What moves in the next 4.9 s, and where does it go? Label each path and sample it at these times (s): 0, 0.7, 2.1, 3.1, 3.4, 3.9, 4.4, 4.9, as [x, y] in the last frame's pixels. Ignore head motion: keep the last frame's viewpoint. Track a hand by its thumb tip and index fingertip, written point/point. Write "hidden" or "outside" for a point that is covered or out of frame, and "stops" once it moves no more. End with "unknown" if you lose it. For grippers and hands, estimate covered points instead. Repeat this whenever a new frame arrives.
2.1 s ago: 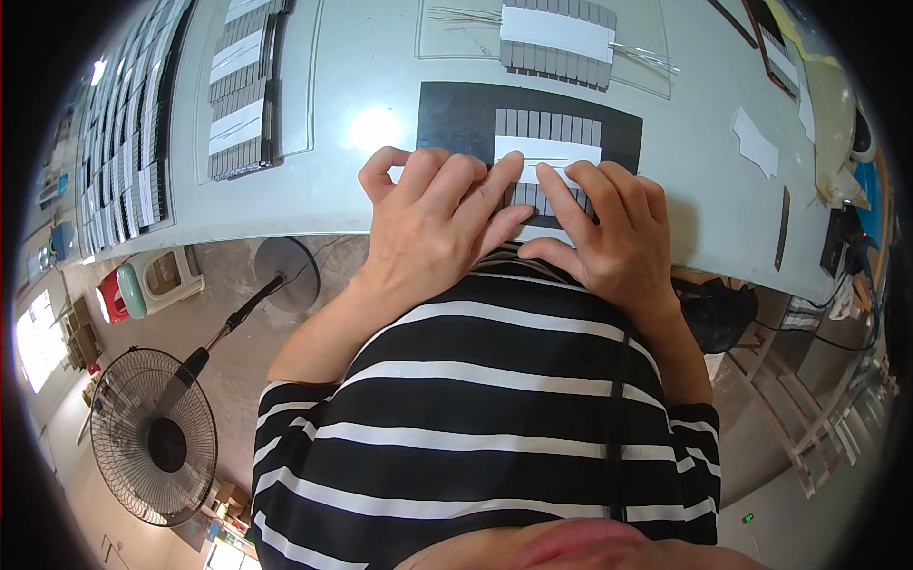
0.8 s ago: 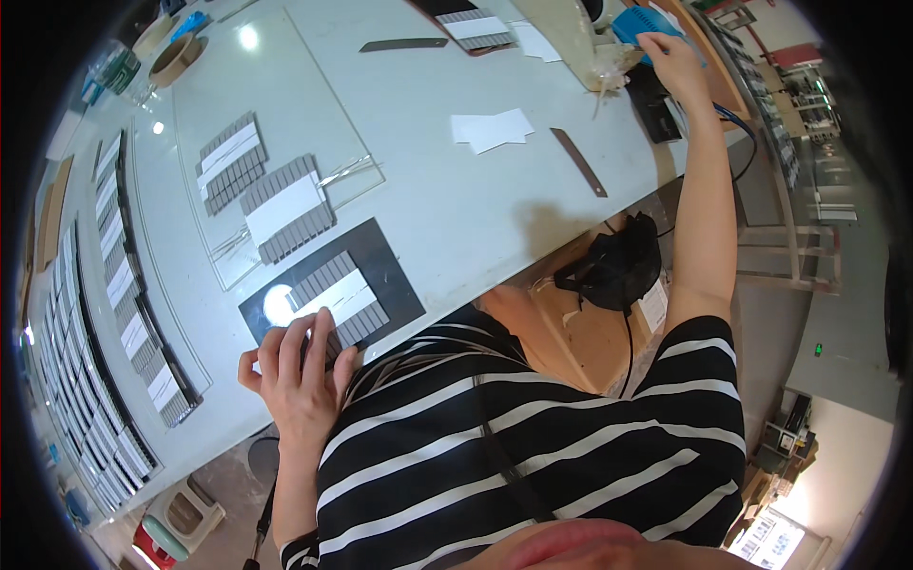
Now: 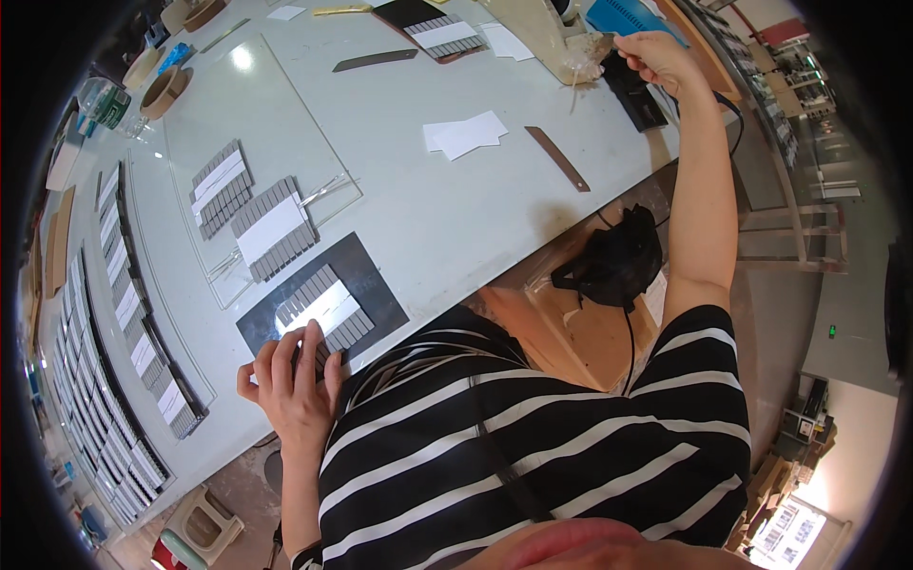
gray slatted card with white band and ties: [324, 311] [344, 306] [347, 302] [215, 189] [227, 186] stops
gray slatted card with white band and ties: [272, 229] [272, 229] [272, 229] [272, 229] [272, 229] [283, 229] [288, 243] [318, 301]
left hand: [326, 355]/[310, 325] [361, 344]/[329, 320] [358, 347]/[330, 317] [202, 208]/[205, 184] [219, 230]/[213, 205] [249, 272]/[241, 259] [250, 282]/[243, 282] [278, 338]/[270, 336]
right hand: [617, 42]/[621, 52] [595, 64]/[595, 68] [349, 268]/[346, 227] [364, 267]/[358, 248] [363, 261]/[357, 249] [341, 194]/[332, 190] [343, 199]/[332, 193] [379, 251]/[378, 247]

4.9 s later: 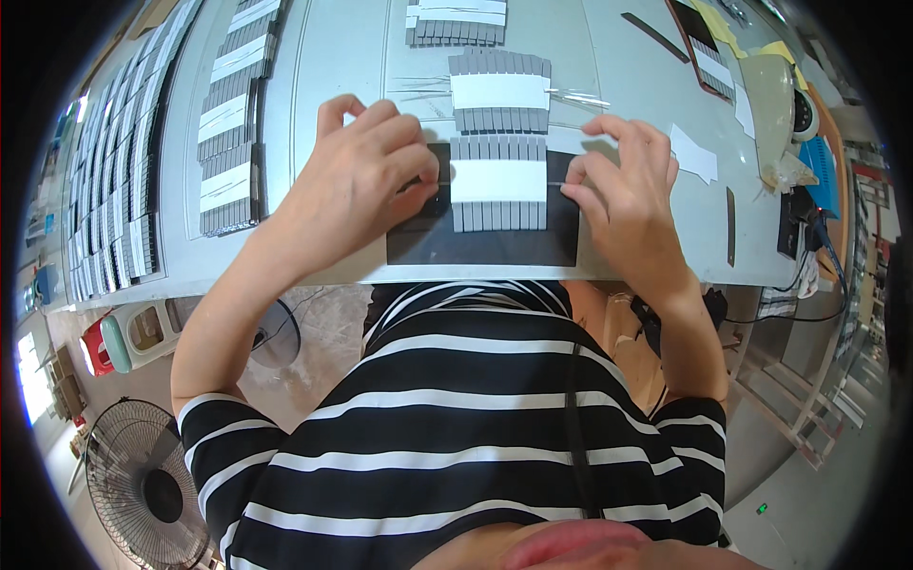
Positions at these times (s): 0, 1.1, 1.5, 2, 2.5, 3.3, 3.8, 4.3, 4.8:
gray slatted card with white band and ties: [499, 181] [499, 211] stops
left hand: [416, 184]/[415, 177] [471, 289]/[484, 229] [472, 290]/[485, 230] [458, 283]/[450, 228] [464, 270]/[451, 213] [483, 259]/[482, 213] [482, 259]/[481, 207] [465, 250]/[469, 214] [472, 252]/[473, 216]
right hand: [581, 183]/[589, 180] [533, 257]/[557, 195] [515, 281]/[523, 215] [491, 290]/[496, 222] [490, 290]/[497, 221] [495, 288]/[510, 222] [490, 292]/[502, 227] stops

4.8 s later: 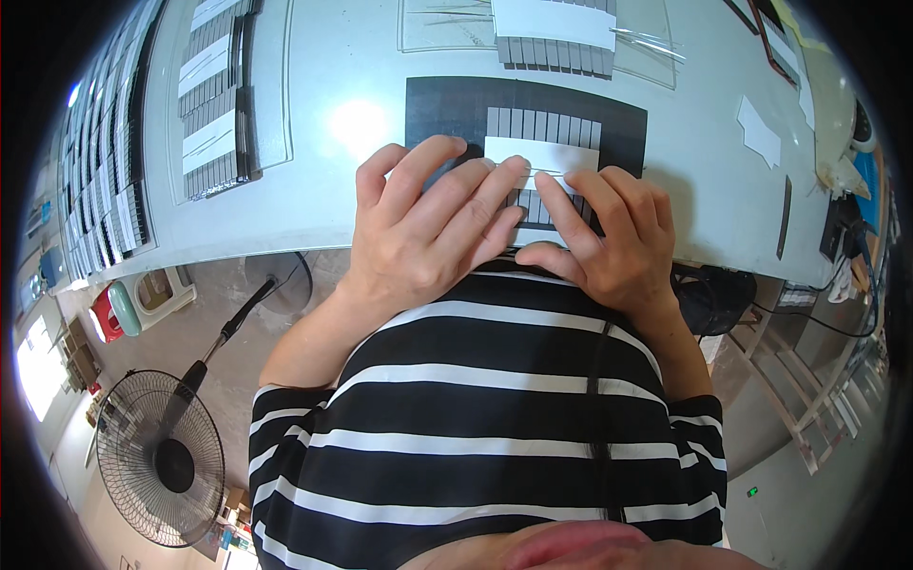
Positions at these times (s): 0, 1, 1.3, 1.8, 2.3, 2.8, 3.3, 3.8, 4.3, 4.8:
left hand: [506, 209]/[511, 168] [525, 228]/[527, 166] [525, 235]/[531, 166] [522, 233]/[534, 172] [517, 229]/[525, 172] [475, 208]/[493, 156] [471, 198]/[491, 151] [504, 211]/[517, 161] [529, 214]/[548, 164] [532, 216]/[549, 163]
right hand: [524, 256]/[539, 184] [518, 256]/[537, 184] [515, 259]/[539, 181] [521, 254]/[558, 181] [511, 257]/[547, 188] [857, 173]/[860, 167] [855, 183]/[849, 193] [823, 185]/[819, 180] [575, 180]/[573, 164] [571, 176]/[590, 147]

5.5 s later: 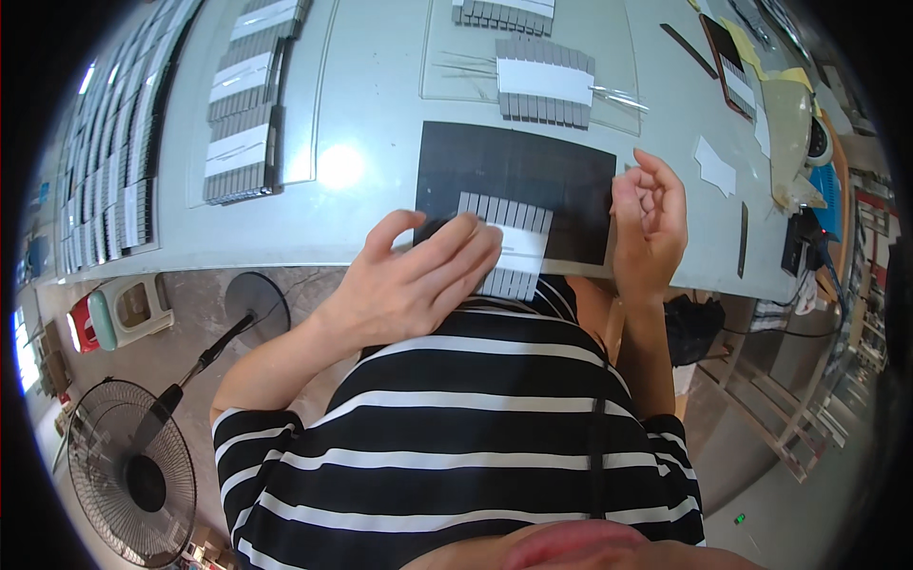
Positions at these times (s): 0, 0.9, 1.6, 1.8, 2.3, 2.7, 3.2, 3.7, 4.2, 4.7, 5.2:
gray slatted card with white band and ties: [502, 247] outside [521, 2] [521, 2] [521, 2] [521, 2] [521, 2] hidden hidden hidden hidden
gray slatted card with white band and ties: [545, 83] [545, 83] [536, 89] [534, 101] [530, 105] [530, 119] [526, 199] [535, 205] stops
left hand: [457, 268]/[494, 242] [477, 25]/[498, 2] [440, 83]/[443, 71] [445, 90]/[440, 80] [441, 94]/[436, 83] [444, 97]/[444, 86] [440, 213]/[451, 187] [494, 278]/[503, 208] [494, 276]/[506, 208] stops
right hand: [614, 181]/[634, 154] [597, 195]/[603, 182] [620, 111]/[621, 103] [622, 120]/[623, 113] [623, 117]/[626, 106] [614, 139]/[618, 135] [598, 217]/[605, 203] [607, 211]/[609, 184] [545, 238]/[559, 191] [559, 266]/[583, 216] [517, 281]/[545, 217]

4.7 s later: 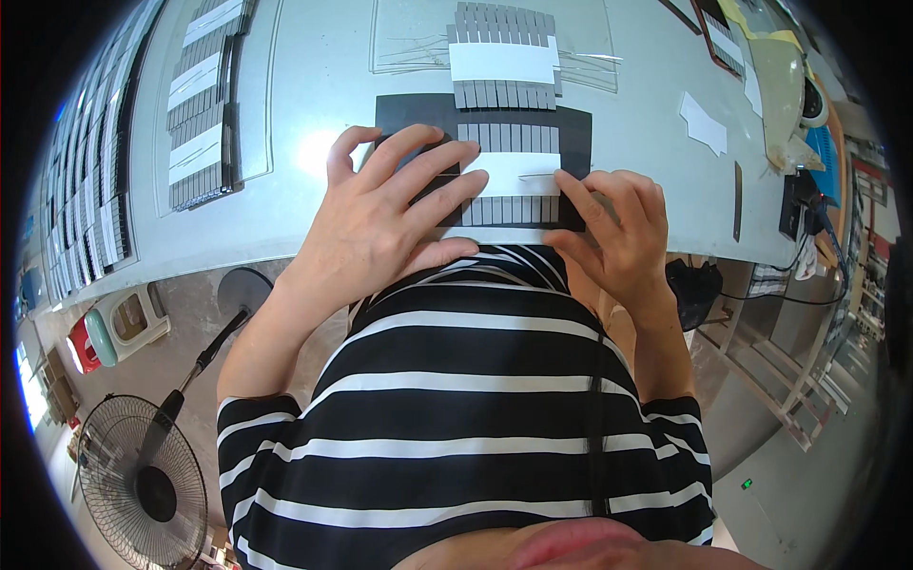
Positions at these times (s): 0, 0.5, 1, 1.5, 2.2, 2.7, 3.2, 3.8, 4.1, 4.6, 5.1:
gray slatted card with white band and ties: [509, 174] [513, 174] [506, 178] [501, 178] [503, 177] [489, 175] [492, 175] [508, 175] stops
left hand: [470, 245]/[473, 179] [472, 245]/[474, 178] [468, 249]/[488, 186] [464, 251]/[482, 186] [471, 248]/[491, 185] [465, 247]/[477, 187] [465, 244]/[479, 186] [458, 250]/[454, 189] [448, 232]/[435, 175] [470, 227]/[459, 169] [476, 223]/[468, 177]
right hand: [542, 236]/[563, 182] [497, 254]/[521, 185] [517, 256]/[547, 190] [533, 244]/[556, 185] [495, 254]/[514, 188] [526, 242]/[553, 187] [517, 246]/[547, 187] [500, 251]/[528, 188] unknown

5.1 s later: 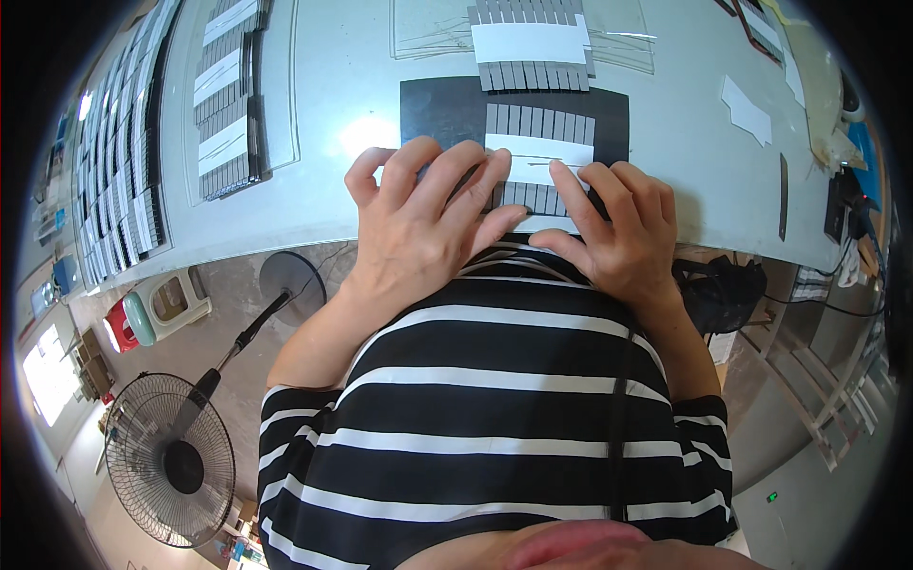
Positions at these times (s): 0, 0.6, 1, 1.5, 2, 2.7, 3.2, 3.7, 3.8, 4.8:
gray slatted card with white band and ties: [539, 160] [540, 163] [542, 162] [518, 154] [502, 149] [516, 161] [547, 155] [551, 159] [550, 158] [523, 157]
left hand: [511, 211]/[501, 163] [520, 218]/[526, 163] [526, 226]/[527, 161] [497, 217]/[503, 153] [483, 205]/[483, 152] [498, 219]/[496, 162] [527, 213]/[531, 151] [531, 218]/[533, 154] [530, 219]/[532, 154] [467, 187]/[506, 156]

